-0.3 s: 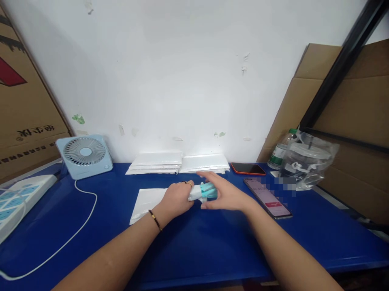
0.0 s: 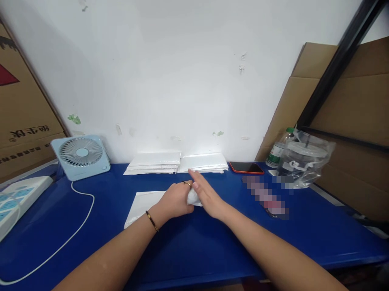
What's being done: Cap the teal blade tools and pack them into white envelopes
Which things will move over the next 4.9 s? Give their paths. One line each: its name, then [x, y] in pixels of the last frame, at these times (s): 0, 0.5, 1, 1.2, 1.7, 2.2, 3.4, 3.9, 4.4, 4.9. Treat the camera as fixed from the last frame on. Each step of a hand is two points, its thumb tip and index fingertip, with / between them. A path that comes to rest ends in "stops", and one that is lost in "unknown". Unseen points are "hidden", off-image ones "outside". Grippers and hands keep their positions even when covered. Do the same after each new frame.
white padded envelope: [159, 206] [175, 207] [177, 212] [176, 212] [173, 212] [171, 207] [154, 156] stops
bundle of teal blade tools: [203, 203] [198, 229] [195, 237] [195, 239] hidden hidden hidden hidden hidden hidden
white padded envelope: [203, 160] [203, 160] [203, 160] [203, 160] [203, 160] [203, 160] [203, 160] [195, 162] [188, 205] [198, 201]
left hand: [190, 206]/[194, 194] [176, 224]/[205, 212] [193, 272]/[201, 258] [191, 270]/[201, 258] [187, 270]/[196, 262] [180, 237]/[180, 246] [171, 241]/[169, 230] [174, 242]/[173, 227] [166, 222]/[150, 193] [186, 215]/[189, 197]
right hand: [195, 185]/[190, 172] [217, 216]/[200, 201] [200, 231]/[188, 214] [203, 244]/[182, 212] [188, 243]/[177, 213] [198, 221]/[194, 217] [167, 152]/[172, 152] [211, 167]/[207, 163] [211, 203]/[202, 197] [218, 179]/[214, 175]

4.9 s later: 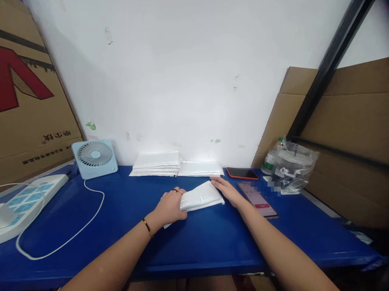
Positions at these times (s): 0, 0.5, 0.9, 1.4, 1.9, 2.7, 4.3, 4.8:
white padded envelope: [194, 199] [202, 195] [199, 182] [193, 176] [180, 180] [165, 202] [119, 171] [142, 201]
left hand: [184, 212]/[188, 197] [192, 209]/[192, 196] [194, 193]/[192, 180] [183, 185]/[184, 177] [168, 185]/[175, 176] [154, 217]/[167, 184] [109, 176]/[117, 164] [161, 235]/[170, 198]
right hand: [214, 181]/[211, 178] [221, 170]/[216, 176] [223, 172]/[211, 170] [223, 180]/[214, 168] [202, 202]/[199, 185] [195, 204]/[190, 193] [192, 212]/[188, 193] [218, 211]/[210, 185]

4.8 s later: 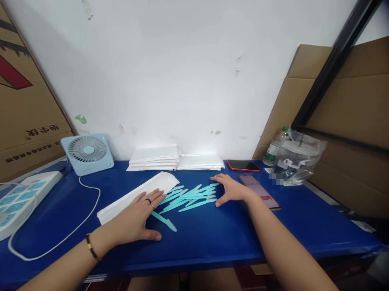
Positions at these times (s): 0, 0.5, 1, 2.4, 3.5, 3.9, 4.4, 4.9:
white padded envelope: [137, 198] [131, 181] stops
pile of teal blade tools: [188, 198] [188, 198] [184, 202] [183, 203] [179, 200] stops
left hand: [159, 232]/[167, 194] [137, 196]/[145, 186] [153, 215]/[162, 196] [183, 216]/[179, 185] [175, 186]/[175, 189] [172, 184]/[172, 183] [177, 198]/[174, 199] [178, 196]/[175, 199]
right hand: [218, 206]/[209, 179] [212, 207]/[204, 183] [209, 209]/[199, 186] [195, 221]/[186, 188] [195, 187]/[196, 185] [202, 182]/[203, 180] [195, 195]/[195, 193] [193, 195]/[195, 193]

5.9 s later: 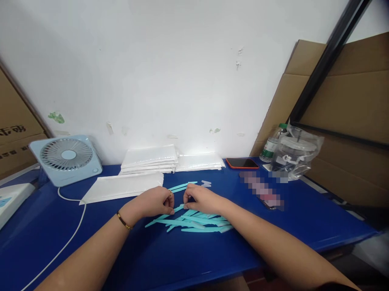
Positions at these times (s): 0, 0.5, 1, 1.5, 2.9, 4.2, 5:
teal blade tool: [178, 209] [183, 192] hidden hidden hidden hidden hidden
left hand: [174, 211]/[172, 211] [179, 193]/[178, 192] [183, 200]/[180, 204] [188, 209]/[183, 209] [185, 194]/[181, 196] [189, 200]/[190, 183] [190, 201]/[190, 182]
right hand: [186, 208]/[186, 206] [204, 188]/[205, 186] [199, 199]/[201, 196] [201, 208]/[202, 205] [204, 193]/[204, 193] [204, 192]/[198, 179] [205, 200]/[198, 195]

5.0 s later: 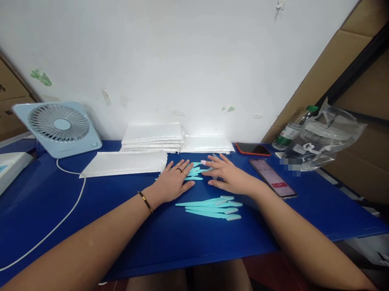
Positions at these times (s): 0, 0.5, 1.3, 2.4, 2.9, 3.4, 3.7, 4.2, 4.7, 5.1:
teal blade tool: hidden hidden [219, 204] [202, 190] [201, 182] hidden hidden hidden hidden hidden
teal blade tool: hidden hidden [201, 229] [201, 229] [201, 229] [201, 229] [197, 193] [191, 180] hidden hidden
teal blade tool: [213, 214] [213, 214] [213, 214] [213, 214] [213, 214] [213, 214] [213, 214] [213, 214] [206, 191] [199, 174]
left hand: [195, 183]/[196, 164] [199, 195]/[195, 196] [195, 197]/[190, 195] [193, 190]/[188, 193] [193, 183]/[188, 189] [189, 182]/[184, 181] [197, 190]/[191, 194] [187, 177]/[184, 179] [198, 193]/[193, 196] [189, 175]/[184, 180]
right hand: [212, 184]/[204, 178] [216, 192]/[215, 191] [211, 199]/[212, 194] [219, 190]/[220, 189] [216, 184]/[217, 181] [212, 203]/[204, 196] [208, 191]/[208, 188] [216, 172]/[215, 170] [225, 188]/[221, 185] [226, 171]/[223, 170]

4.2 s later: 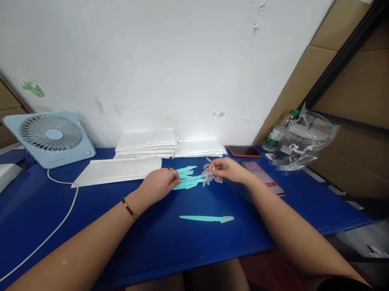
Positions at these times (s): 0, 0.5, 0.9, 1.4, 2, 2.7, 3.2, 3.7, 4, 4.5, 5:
teal blade tool: [207, 218] [200, 194] [193, 178] hidden hidden hidden hidden hidden hidden hidden hidden
clear blade cap: hidden hidden hidden hidden hidden hidden hidden [209, 172] [202, 173] [197, 173] [198, 171]
left hand: [181, 181]/[178, 184] [191, 196]/[187, 199] [182, 180]/[178, 184] [183, 187]/[182, 182] [190, 188]/[191, 177] [177, 171]/[175, 173] [179, 171]/[177, 172] [179, 177]/[179, 180] [181, 174]/[182, 176] [182, 174]/[183, 175] [180, 182]/[178, 184]
right hand: [209, 175]/[208, 173] [217, 190]/[213, 188] [217, 173]/[215, 173] [213, 178]/[209, 173] [215, 168]/[210, 167] [203, 168]/[202, 169] [199, 168]/[196, 169] [209, 174]/[206, 172] [203, 174]/[200, 172] [199, 173]/[198, 172] [206, 181]/[205, 179]

